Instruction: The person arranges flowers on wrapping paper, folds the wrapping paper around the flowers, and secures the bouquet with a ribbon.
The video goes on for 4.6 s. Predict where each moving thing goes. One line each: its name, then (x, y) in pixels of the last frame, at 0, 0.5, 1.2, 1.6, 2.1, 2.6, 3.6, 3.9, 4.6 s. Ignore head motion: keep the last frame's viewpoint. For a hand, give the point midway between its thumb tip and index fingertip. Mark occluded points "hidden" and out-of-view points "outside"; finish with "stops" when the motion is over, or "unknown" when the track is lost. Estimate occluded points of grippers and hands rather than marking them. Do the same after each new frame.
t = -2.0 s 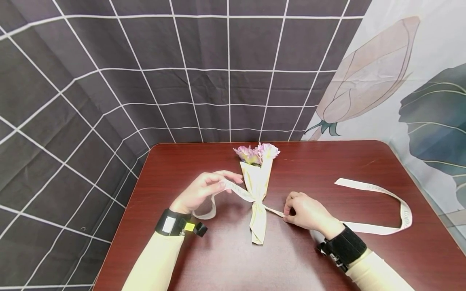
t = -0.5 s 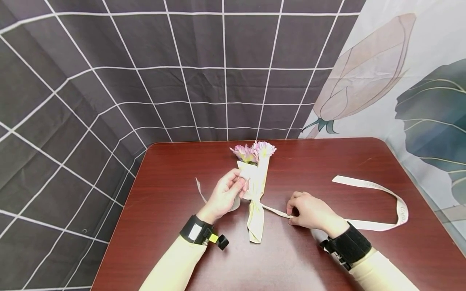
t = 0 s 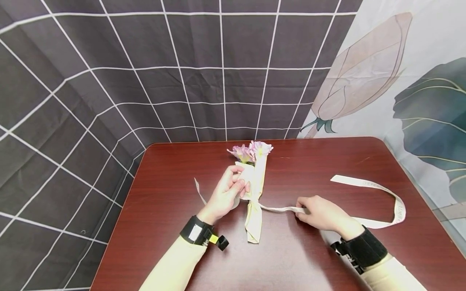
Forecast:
white printed ribbon: (259, 205) (260, 204) (262, 200) (253, 178) (247, 177) (240, 177) (207, 200) (269, 191) (252, 193)
left hand: (247, 178) (250, 187) (256, 193) (262, 197) (263, 198) (265, 201) unknown
right hand: (302, 216) (315, 200) (286, 155) (251, 152) (237, 139) (220, 146) (189, 209) (226, 208) (223, 227)

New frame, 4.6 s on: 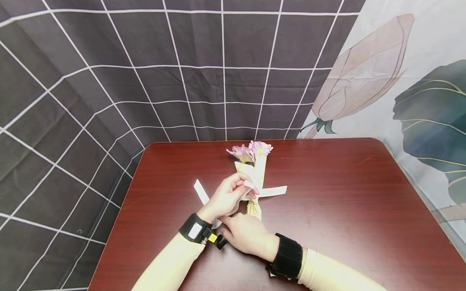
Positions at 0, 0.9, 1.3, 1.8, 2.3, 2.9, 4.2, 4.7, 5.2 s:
white printed ribbon: (253, 194) (253, 194) (252, 194) (251, 194) (246, 201) (247, 207) (249, 201) (249, 206) (246, 207)
right hand: (223, 228) (229, 243) (232, 222) (235, 226) (243, 225) (257, 216) (262, 209) (261, 220) (251, 215)

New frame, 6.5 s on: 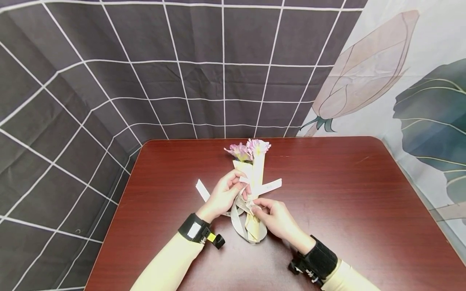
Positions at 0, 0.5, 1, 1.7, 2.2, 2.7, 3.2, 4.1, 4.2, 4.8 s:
right hand: (254, 208) (261, 206) (277, 219) (292, 213) (305, 207) (314, 203) (297, 213) (272, 224) (272, 223) (257, 211)

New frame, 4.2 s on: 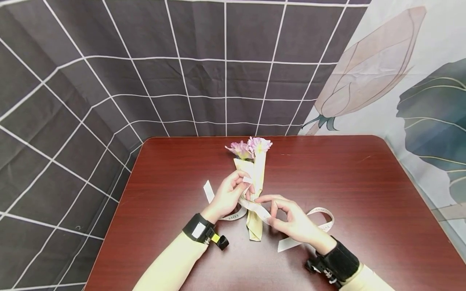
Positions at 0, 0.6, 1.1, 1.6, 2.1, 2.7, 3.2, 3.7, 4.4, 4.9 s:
right hand: (274, 222) (259, 210) (258, 211) (255, 221) (254, 217) (258, 206) (257, 207) (258, 210) (259, 205) (255, 207)

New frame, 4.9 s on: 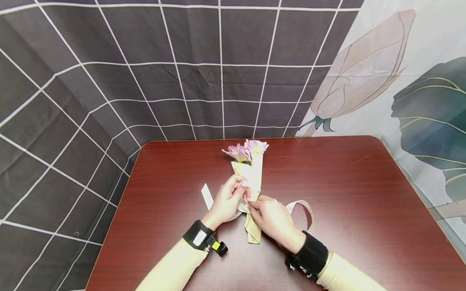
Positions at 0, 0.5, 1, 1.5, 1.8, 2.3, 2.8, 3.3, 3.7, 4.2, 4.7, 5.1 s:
right hand: (253, 209) (254, 202) (255, 204) (258, 199) (258, 195) (255, 199) (257, 200) (257, 195) (255, 199) (256, 201) (256, 187) (257, 183)

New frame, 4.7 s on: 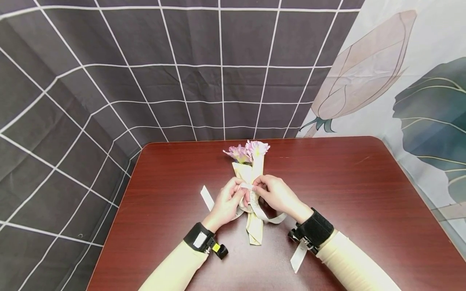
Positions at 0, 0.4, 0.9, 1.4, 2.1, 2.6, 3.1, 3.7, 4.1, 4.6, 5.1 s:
left hand: (249, 190) (246, 188) (247, 185) (256, 191) (255, 191) (254, 191) (255, 192) (252, 188) (250, 181) (244, 183) (235, 185)
right hand: (256, 189) (257, 184) (258, 182) (256, 182) (258, 182) (260, 180) (256, 190) (259, 190) (259, 191) (269, 187) (287, 187)

